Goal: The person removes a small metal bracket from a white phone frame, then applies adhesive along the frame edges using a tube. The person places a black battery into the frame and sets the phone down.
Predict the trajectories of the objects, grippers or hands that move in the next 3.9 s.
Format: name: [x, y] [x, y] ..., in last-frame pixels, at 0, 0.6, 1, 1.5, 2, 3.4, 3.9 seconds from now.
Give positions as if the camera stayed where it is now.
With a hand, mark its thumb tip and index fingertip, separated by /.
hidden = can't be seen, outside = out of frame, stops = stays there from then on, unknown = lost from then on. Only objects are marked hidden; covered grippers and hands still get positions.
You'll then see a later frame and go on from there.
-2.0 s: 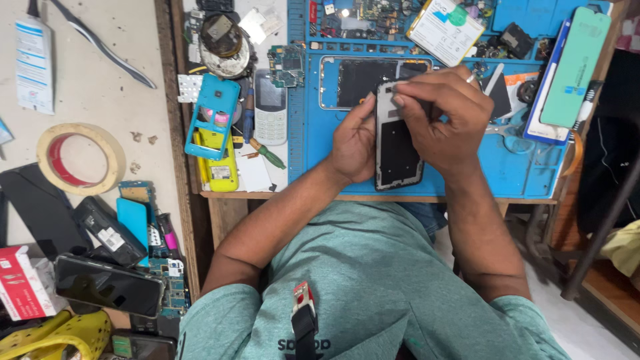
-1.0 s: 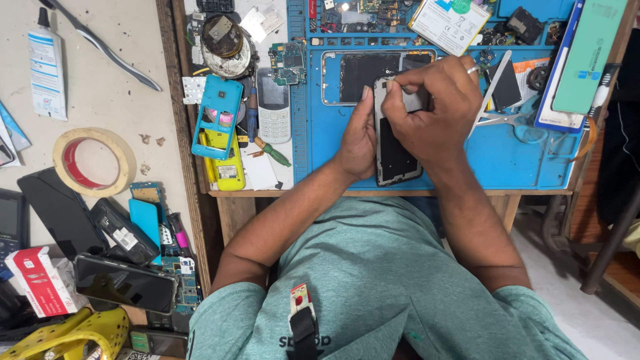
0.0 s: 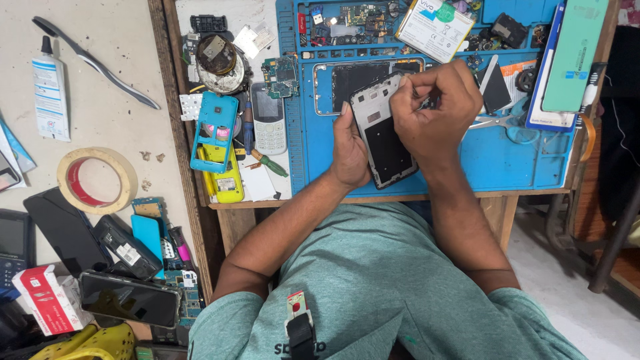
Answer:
white and black phone frame: [384, 131] [371, 143] [375, 137] [376, 100] [377, 100] [406, 121] [403, 112]
left hand: [346, 105]/[389, 97] [338, 107]/[380, 94] [340, 98]/[388, 89] [319, 82]/[381, 45] [301, 79]/[371, 28] [369, 96]/[399, 115] [367, 97]/[397, 114]
right hand: [405, 77]/[414, 82] [399, 90]/[408, 95] [389, 96]/[400, 97] [429, 73]/[435, 74] [432, 104]/[439, 100] [353, 133]/[361, 128] [347, 141]/[352, 139]

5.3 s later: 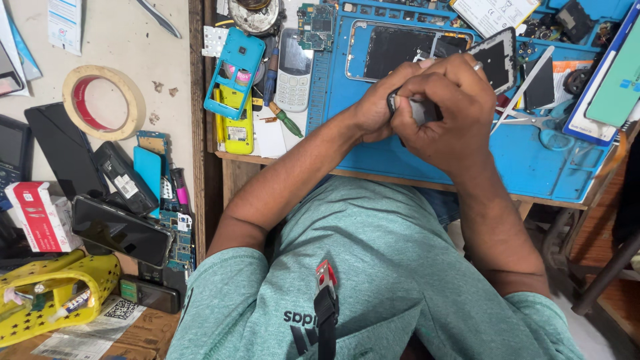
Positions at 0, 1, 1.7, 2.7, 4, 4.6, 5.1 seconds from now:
white and black phone frame: [452, 80] [456, 78] [452, 84] [450, 87] [422, 67] [418, 33] [430, 46]
small metal blade: hidden [409, 109] hidden hidden [531, 93] [449, 137] [448, 138]
left hand: [415, 58]/[447, 87] [421, 58]/[453, 81] [419, 58]/[450, 84] [416, 65]/[464, 64] [422, 118]/[428, 21] [446, 47]/[417, 11] [473, 45]/[443, 20]
right hand: [399, 98]/[409, 91] [396, 103]/[404, 99] [419, 85]/[428, 83] [513, 34]/[525, 34] [529, 96]/[527, 86] [437, 141]/[457, 130] [460, 108]/[463, 97]

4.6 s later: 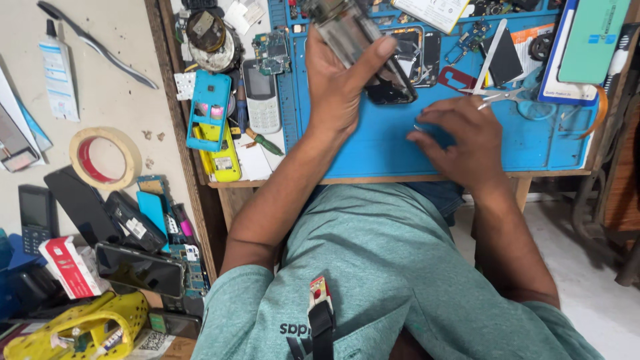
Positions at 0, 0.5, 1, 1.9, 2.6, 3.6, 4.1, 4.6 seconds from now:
white and black phone frame: [358, 40] [374, 49] [372, 47] [365, 65] [353, 60] [359, 99] [376, 130] [371, 98]
left hand: [385, 48]/[354, 20] [406, 41]/[378, 23] [401, 41]/[376, 21] [375, 62]/[362, 48] [313, 55]/[375, 21] [373, 162]/[348, 29] [382, 118]/[377, 71] [369, 83]/[359, 52]
right hand: [408, 134]/[423, 120] [420, 99]/[422, 87] [425, 93]/[422, 85] [443, 99]/[423, 79] [363, 139]/[384, 115] [415, 108]/[418, 73] [397, 96]/[387, 65] [379, 75]/[369, 38]

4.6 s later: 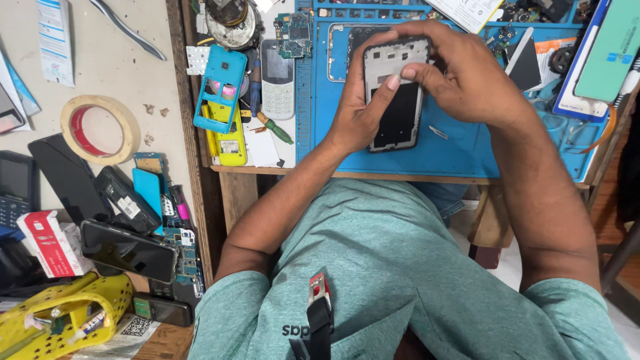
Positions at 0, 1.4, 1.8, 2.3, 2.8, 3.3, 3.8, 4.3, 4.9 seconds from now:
white and black phone frame: [395, 94] [395, 92] [396, 92] [397, 79] [410, 91] [394, 100] stops
left hand: [395, 78]/[388, 43] [398, 77]/[393, 42] [397, 77]/[393, 42] [392, 72]/[373, 25] [394, 91]/[383, 37] [367, 95]/[358, 43] [361, 102]/[344, 44] [359, 101]/[344, 48] [355, 104]/[350, 51]
right hand: [406, 71]/[402, 30] [402, 60]/[409, 59] [400, 58]/[411, 59] [404, 62]/[409, 33] [416, 67]/[411, 45] [373, 88]/[374, 49] [354, 93]/[350, 74] [349, 94]/[348, 75] [410, 73]/[412, 62]

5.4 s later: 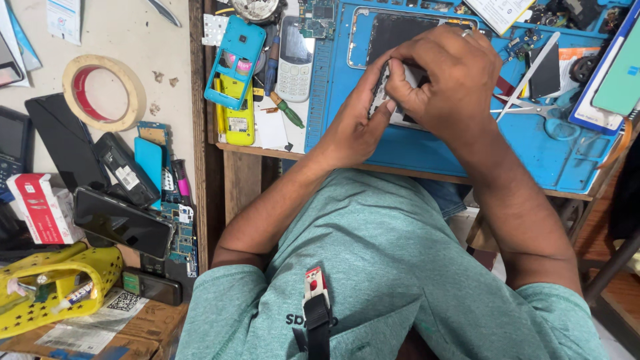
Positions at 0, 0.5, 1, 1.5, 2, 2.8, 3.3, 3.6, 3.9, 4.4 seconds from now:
white and black phone frame: [420, 100] [415, 98] [412, 89] [426, 82] [426, 79] [424, 77] [430, 107] [417, 114] [410, 117] [400, 121]
left hand: [394, 104]/[393, 50] [392, 103]/[391, 51] [385, 94]/[384, 45] [380, 90]/[378, 32] [379, 83]/[375, 30] [377, 84]/[371, 32] [385, 126]/[385, 120] [367, 132]/[370, 138] [360, 124]/[365, 131] [350, 122]/[355, 128]
right hand: [396, 65]/[402, 61] [395, 66]/[397, 58] [443, 61]/[428, 52] [540, 48]/[537, 44] [515, 68]/[500, 53] [503, 75]/[495, 53] [479, 85]/[497, 76] [494, 96]/[510, 99] [478, 117]/[489, 120] [465, 154]/[472, 125]

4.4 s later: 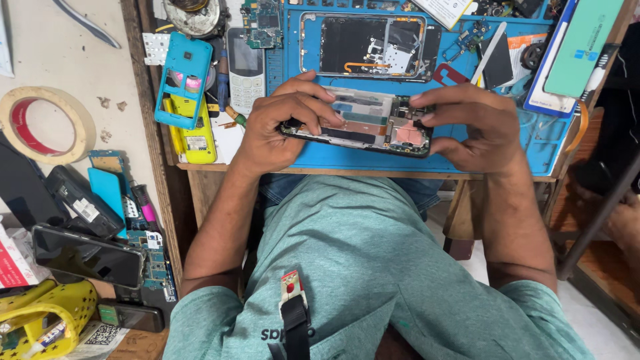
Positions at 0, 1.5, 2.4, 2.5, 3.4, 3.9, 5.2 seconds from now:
white and black phone frame: [358, 121] [340, 101] [362, 73] [364, 73] [376, 64] [382, 43] [392, 64]
left hand: [310, 126]/[314, 132] [340, 123]/[345, 77] [335, 74]/[322, 71] [332, 72]/[322, 69] [342, 66]/[337, 60] [367, 86]/[370, 80] [386, 173]/[371, 172]
right hand: [423, 148]/[427, 119] [425, 67]/[428, 42] [376, 114]/[388, 87] [376, 112]/[389, 86] [372, 102]/[397, 84] [382, 88]/[403, 66] [412, 95]/[403, 45]

